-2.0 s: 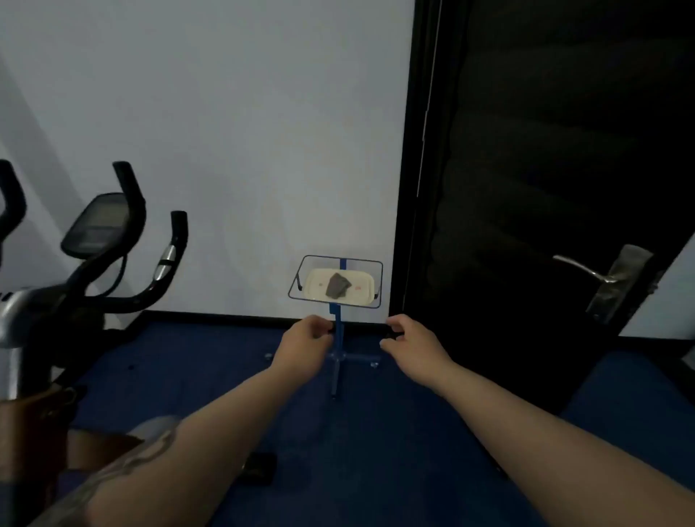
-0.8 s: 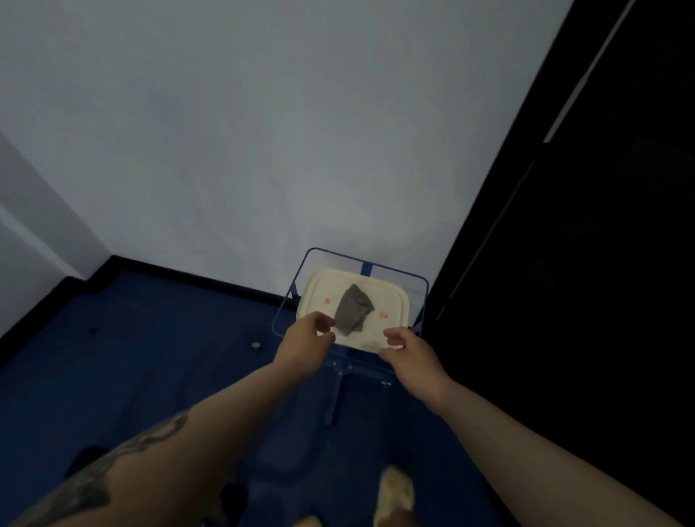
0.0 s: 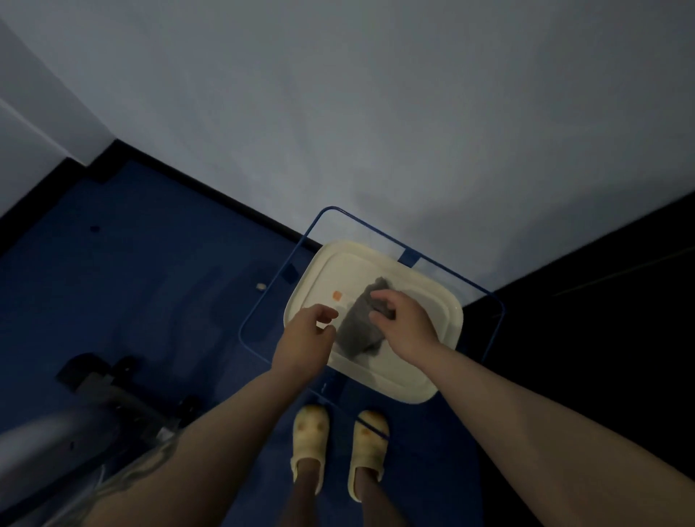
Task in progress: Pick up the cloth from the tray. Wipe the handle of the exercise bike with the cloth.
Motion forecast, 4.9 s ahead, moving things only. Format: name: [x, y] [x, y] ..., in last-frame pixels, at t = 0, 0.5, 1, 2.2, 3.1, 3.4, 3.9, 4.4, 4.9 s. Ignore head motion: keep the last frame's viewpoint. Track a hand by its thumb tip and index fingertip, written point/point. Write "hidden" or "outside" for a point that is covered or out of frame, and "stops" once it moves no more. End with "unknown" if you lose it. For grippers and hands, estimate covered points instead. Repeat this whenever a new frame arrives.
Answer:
gray cloth: [364, 321] [360, 323] [352, 302] outside hidden hidden hidden hidden hidden
left hand: [330, 323]/[337, 310] [332, 314]/[339, 303] [299, 286]/[307, 271] outside unknown
right hand: [372, 311]/[371, 290] [361, 311]/[375, 303] [362, 290]/[371, 291] outside unknown

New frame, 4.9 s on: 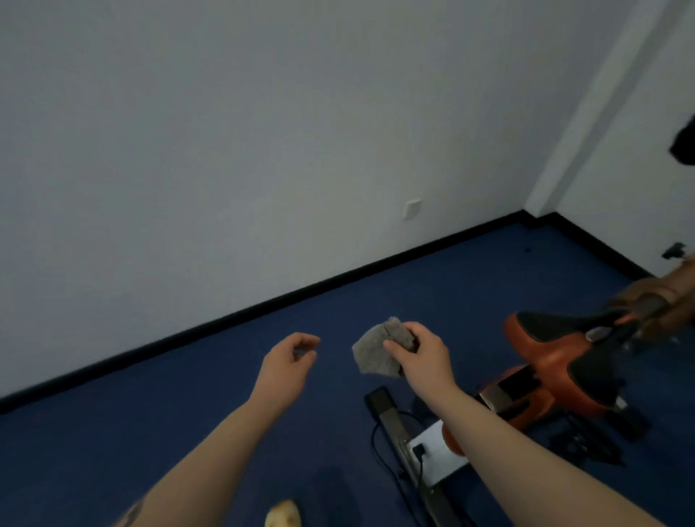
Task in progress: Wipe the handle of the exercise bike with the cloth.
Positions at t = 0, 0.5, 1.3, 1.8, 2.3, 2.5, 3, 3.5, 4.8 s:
gray cloth: [381, 347] [423, 287] [490, 220] [524, 178] [630, 161] outside outside outside outside
left hand: [311, 349]/[319, 339] [383, 262]/[393, 259] [465, 198]/[473, 196] [511, 163]/[520, 164] [620, 139]/[635, 137] [675, 118]/[694, 112] outside outside outside
right hand: [385, 339]/[389, 332] [431, 282]/[436, 280] [495, 219]/[500, 217] [530, 178]/[536, 177] [643, 156]/[653, 159] outside outside outside outside

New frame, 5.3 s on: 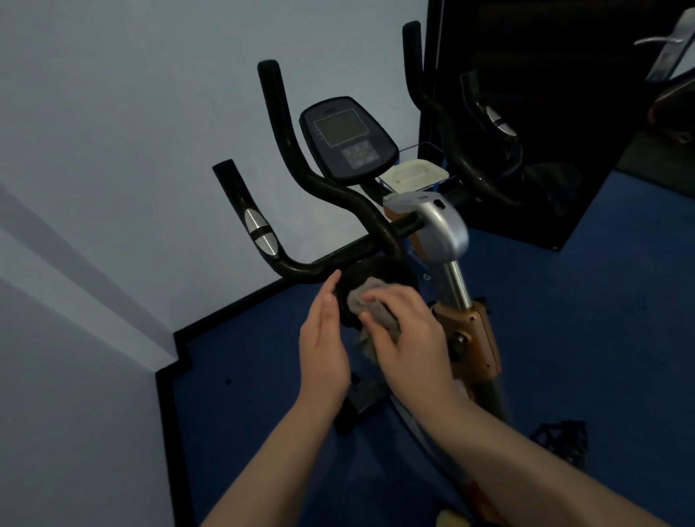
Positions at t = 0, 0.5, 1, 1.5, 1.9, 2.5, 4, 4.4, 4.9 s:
gray cloth: [372, 310] [383, 291] [377, 297] [364, 307] [360, 301] [403, 260] [396, 267] [407, 273] [406, 259]
left hand: [331, 294]/[340, 269] [337, 287]/[342, 269] [337, 289]/[343, 271] [332, 290]/[342, 272] [330, 291]/[343, 275] [336, 275]/[353, 264] [348, 282]/[359, 274] stops
right hand: [363, 319]/[360, 299] [393, 286]/[389, 265] [370, 306]/[369, 282] [356, 291]/[349, 280] [353, 293]/[345, 280] [392, 253]/[385, 242] [392, 253]/[384, 237] [396, 271]/[400, 252] [411, 244]/[415, 235]

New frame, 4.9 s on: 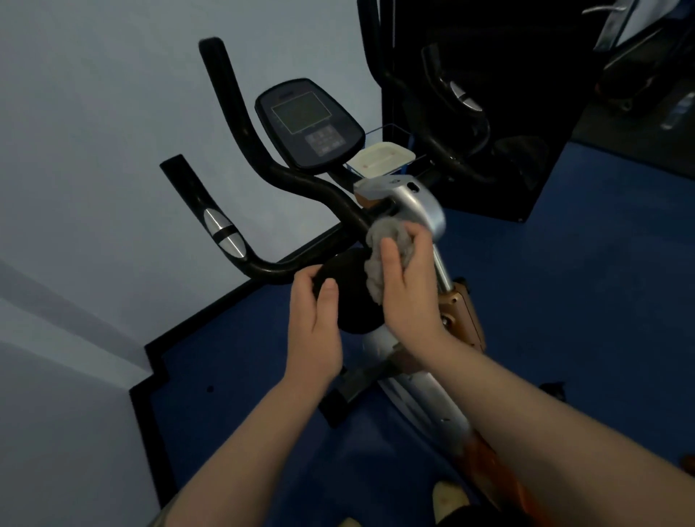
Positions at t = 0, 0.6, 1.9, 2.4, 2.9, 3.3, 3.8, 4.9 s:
gray cloth: [387, 252] [389, 272] [341, 259] [390, 278] [394, 267] [349, 301] [332, 292] [381, 243]
left hand: [329, 279]/[339, 271] [328, 283]/[338, 271] [327, 298]/[338, 275] [325, 298]/[335, 274] [321, 290]/[331, 268] [305, 298]/[326, 267] [312, 296]/[326, 273] [322, 267]/[336, 250]
right hand: [390, 236]/[393, 226] [391, 263]/[398, 247] [335, 244]/[331, 249] [395, 266]/[387, 250] [391, 265]/[392, 241] [341, 299]/[334, 272] [324, 291]/[317, 265] [380, 254]/[369, 228]

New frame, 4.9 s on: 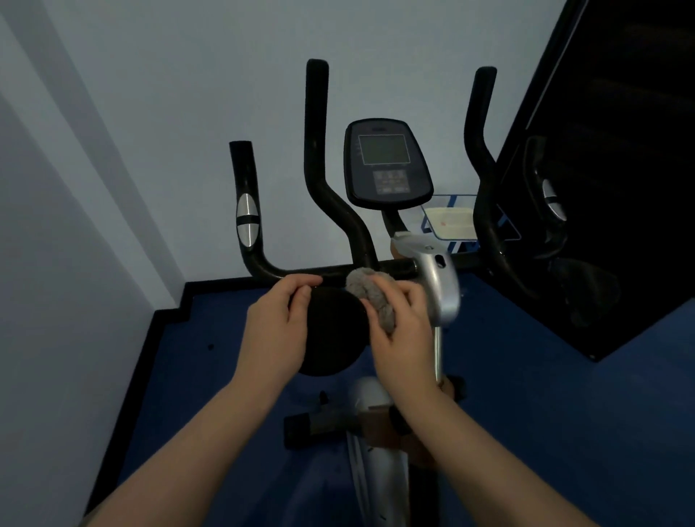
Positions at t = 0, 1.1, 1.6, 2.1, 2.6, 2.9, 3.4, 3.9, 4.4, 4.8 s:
gray cloth: [371, 293] [375, 267] [375, 284] [372, 285] [367, 265] [368, 272] [355, 234] [356, 231] [330, 191] [325, 182]
left hand: [304, 286]/[324, 278] [303, 286]/[324, 279] [303, 286]/[324, 278] [304, 283]/[325, 276] [303, 283]/[323, 277] [302, 282]/[320, 274] [304, 258]/[319, 245] [298, 193]/[318, 181] [265, 158]/[284, 154] [283, 146]/[286, 151]
right hand: [365, 302]/[368, 273] [373, 261]/[377, 245] [366, 284]/[373, 265] [360, 287]/[363, 268] [360, 261]/[367, 246] [357, 275]/[360, 256] [353, 234]/[351, 209] [352, 231]/[355, 210] [326, 186]/[324, 172] [324, 180]/[319, 158]

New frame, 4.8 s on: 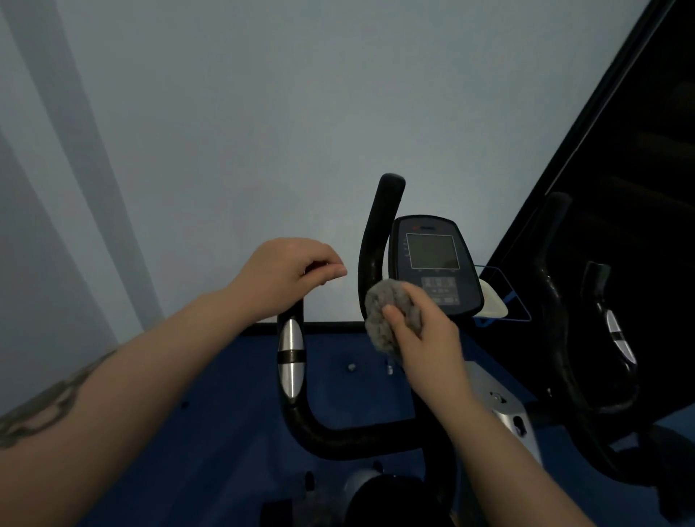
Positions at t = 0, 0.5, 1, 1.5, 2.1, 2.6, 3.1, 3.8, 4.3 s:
gray cloth: [389, 312] [387, 317] [382, 296] [374, 275] [374, 271] [373, 269] [371, 289] [376, 286] [376, 261]
left hand: [344, 265]/[344, 267] [336, 244]/[312, 280] [324, 241]/[298, 276] [322, 241]/[314, 266] [321, 242]/[307, 265] stops
right hand: [387, 309]/[384, 282] [369, 323]/[381, 293] [367, 295]/[379, 276] [360, 270]/[377, 249] [358, 270]/[377, 262] [359, 268]/[377, 256] [357, 292]/[370, 272] [370, 264]/[378, 276] [363, 243]/[380, 247]

